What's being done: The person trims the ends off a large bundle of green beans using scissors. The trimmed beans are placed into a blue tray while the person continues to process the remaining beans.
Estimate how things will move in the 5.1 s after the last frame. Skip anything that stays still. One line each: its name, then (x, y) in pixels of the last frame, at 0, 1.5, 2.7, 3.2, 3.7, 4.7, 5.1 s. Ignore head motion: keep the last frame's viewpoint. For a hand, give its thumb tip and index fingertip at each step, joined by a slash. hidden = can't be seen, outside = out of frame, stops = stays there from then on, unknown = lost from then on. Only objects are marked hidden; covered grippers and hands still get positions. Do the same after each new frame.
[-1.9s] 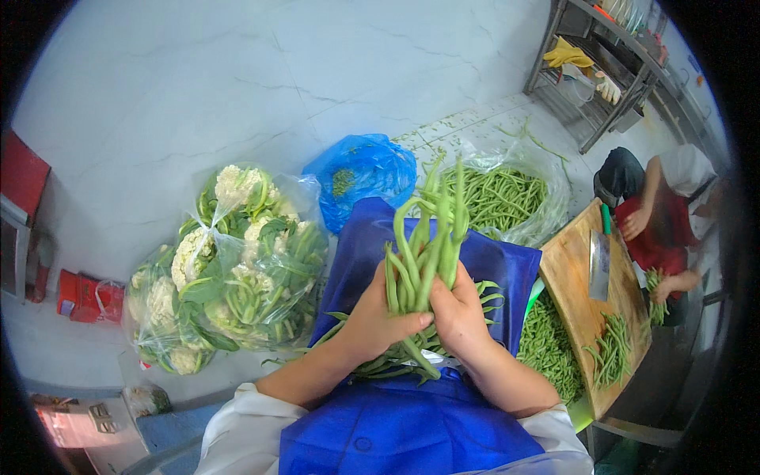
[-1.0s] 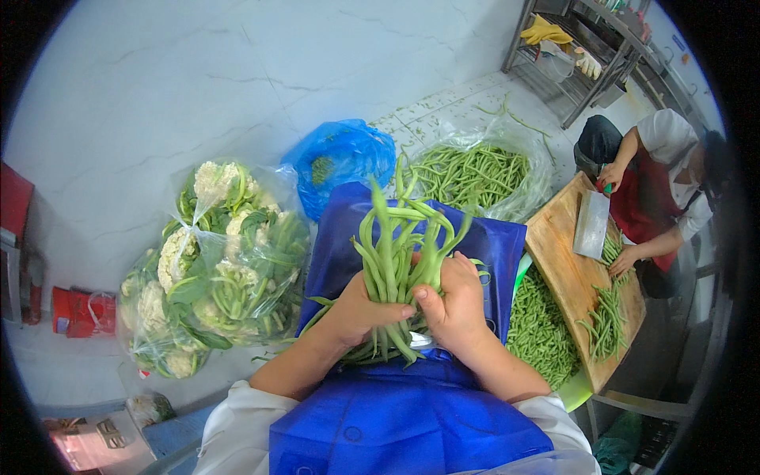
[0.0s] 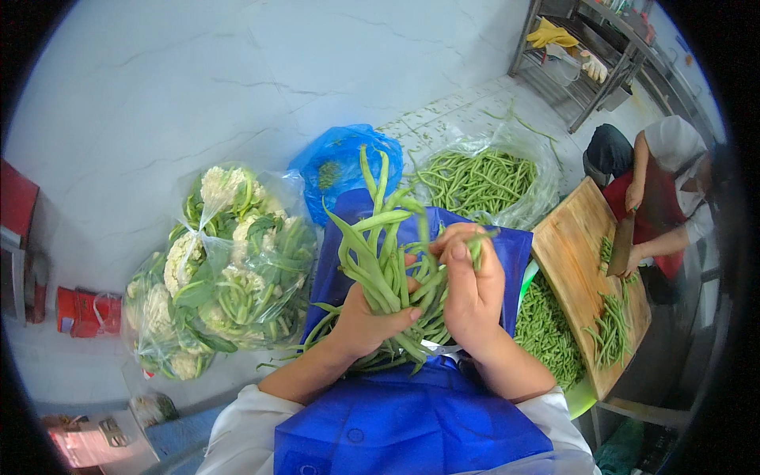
bundle of green beans: (382, 271) (350, 266) (369, 265) (384, 259) (384, 265) (371, 259) (338, 255)
left hand: (418, 313)/(404, 257) (369, 290)/(372, 249) (393, 301)/(389, 248) (401, 303)/(394, 260) (407, 299)/(392, 255) (404, 289)/(393, 249) (376, 289)/(372, 249)
right hand: (452, 256)/(443, 264) (492, 267)/(484, 253) (397, 281)/(402, 269) (393, 273)/(404, 249) (400, 273)/(406, 253) (419, 267)/(420, 258) (500, 209)/(496, 205)

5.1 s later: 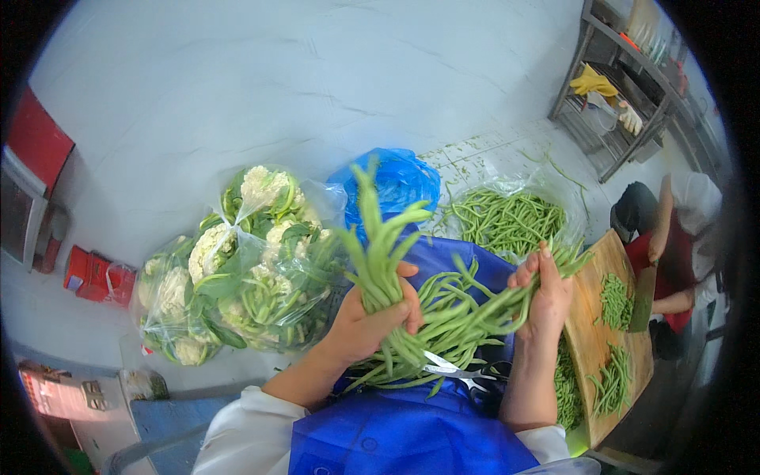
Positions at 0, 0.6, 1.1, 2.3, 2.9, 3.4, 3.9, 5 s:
bundle of green beans: (380, 273) (455, 289) (449, 278) (453, 279) (451, 283) (456, 280) (456, 281) (373, 238)
left hand: (411, 310)/(412, 272) (439, 330)/(438, 288) (437, 315)/(428, 270) (439, 279)/(443, 263) (439, 300)/(454, 264) (446, 337)/(459, 259) (470, 330)/(476, 283) (403, 256)/(393, 223)
right hand: (532, 250)/(528, 247) (495, 262)/(493, 261) (454, 280)/(460, 265) (453, 278)/(463, 264) (436, 292)/(444, 276) (456, 239)/(460, 237) (438, 250)/(446, 240) (453, 385)/(462, 379)

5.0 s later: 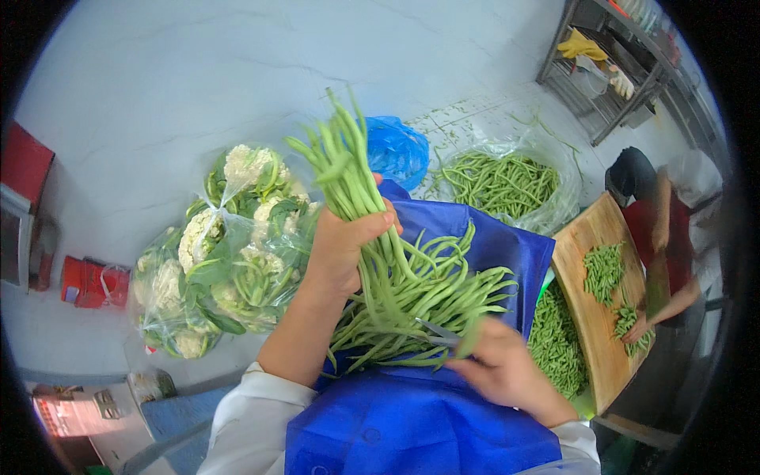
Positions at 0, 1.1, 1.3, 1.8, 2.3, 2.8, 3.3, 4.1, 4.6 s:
bundle of green beans: (359, 204) (310, 230) (320, 237) (379, 222) (417, 257) (406, 245) (281, 217) (270, 224) (247, 223)
black-handled scissors: (446, 337) (446, 337) (446, 337) (446, 337) (446, 337) (446, 337) (462, 342) (503, 334) (457, 308)
left hand: (391, 220)/(379, 187) (323, 259)/(330, 203) (338, 265)/(344, 214) (400, 269)/(401, 221) (425, 290)/(452, 247) (426, 288)/(438, 239) (244, 213)/(278, 139) (226, 211)/(262, 147) (224, 275)/(265, 187)
right hand: (456, 355)/(465, 348) (435, 261)/(419, 244) (451, 262)/(450, 254) (497, 263)/(504, 244) (474, 232)/(476, 218) (431, 242)/(428, 227) (483, 349)/(480, 334) (505, 397)/(487, 338) (457, 364)/(443, 326)

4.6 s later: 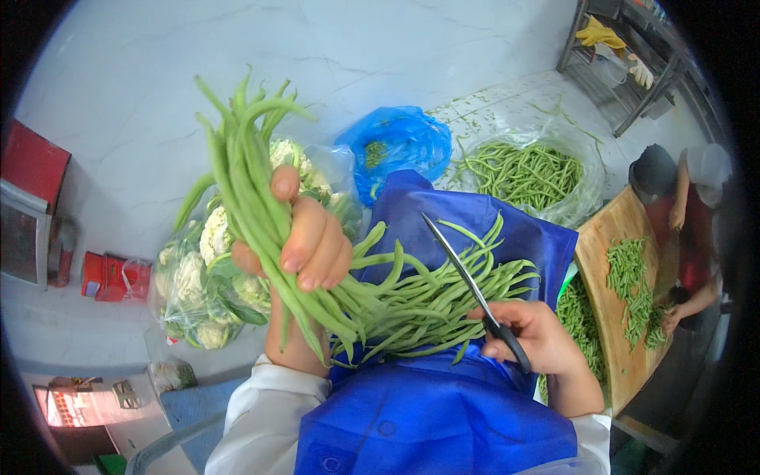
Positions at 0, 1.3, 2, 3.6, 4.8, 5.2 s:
bundle of green beans: (267, 214) (324, 214) (376, 200) (378, 216) (371, 212) (362, 215)
black-handled scissors: (481, 303) (486, 298) (465, 264) (497, 263) (495, 328) (497, 323)
left hand: (244, 266)/(285, 177) (265, 168)/(287, 154) (334, 143)/(363, 143) (345, 149)/(381, 161) (332, 147)/(363, 151) (328, 150)/(354, 149)
right hand: (478, 361)/(466, 321) (471, 341)/(471, 310) (453, 284)/(479, 243) (507, 286)/(518, 259) (507, 385)/(510, 336) (508, 379)/(517, 339)

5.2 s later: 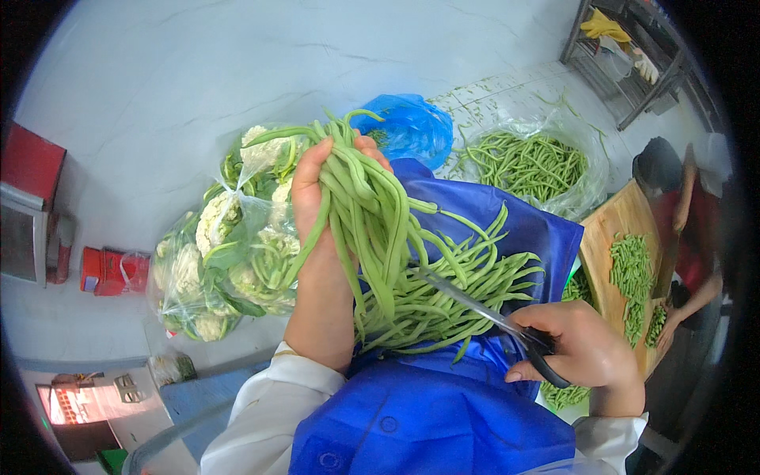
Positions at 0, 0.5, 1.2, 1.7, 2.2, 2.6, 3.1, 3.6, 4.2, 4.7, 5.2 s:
bundle of green beans: (359, 204) (353, 205) (361, 201) (371, 205) (383, 195) (380, 188) (398, 190) (410, 190) (406, 192) (316, 181) (336, 188)
black-handled scissors: (501, 321) (506, 315) (508, 308) (495, 319) (465, 277) (499, 258) (515, 266) (491, 264) (461, 280) (455, 342) (475, 320)
left hand: (322, 135)/(350, 134) (318, 139)/(342, 131) (322, 142)/(349, 127) (328, 146)/(359, 148) (342, 143)/(369, 145) (333, 133)/(361, 134) (351, 142)/(385, 140) (360, 145)/(397, 145) (354, 150)/(389, 146) (263, 131)/(279, 121) (275, 130)/(309, 98)
right hand: (511, 380)/(520, 338) (513, 378)/(525, 333) (514, 364)/(529, 327) (494, 371)/(503, 335) (463, 326)/(482, 286) (505, 291)/(522, 259) (493, 287)/(515, 264) (499, 277)/(518, 252) (466, 300)/(486, 271) (451, 410)/(441, 362) (452, 374)/(463, 343)

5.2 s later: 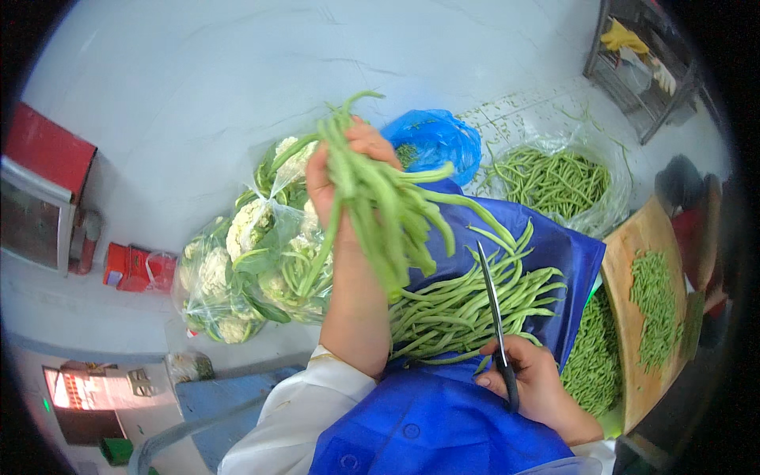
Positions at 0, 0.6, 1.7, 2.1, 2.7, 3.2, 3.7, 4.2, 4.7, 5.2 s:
bundle of green beans: (374, 202) (382, 190) (388, 207) (386, 203) (348, 220) (396, 241) (393, 249) (405, 259) (394, 239) (399, 255)
black-handled scissors: (499, 332) (484, 303) (513, 285) (507, 293) (471, 267) (504, 272) (509, 271) (503, 256) (513, 282) (476, 286)
left hand: (318, 145)/(350, 116) (357, 149)/(376, 149) (387, 170)/(394, 175) (391, 178)/(392, 169) (377, 300)/(386, 235) (386, 281)/(394, 236) (388, 271)/(395, 242) (379, 257)/(391, 235) (381, 272)/(387, 233) (393, 291)/(402, 245)
right hand: (474, 384)/(486, 355) (481, 336)/(504, 295) (510, 321)/(528, 289) (498, 325)/(514, 301) (475, 328)/(450, 305) (490, 340)/(496, 275) (508, 323)/(524, 289) (515, 319)/(527, 276) (506, 345)/(519, 282) (466, 335)/(478, 293)

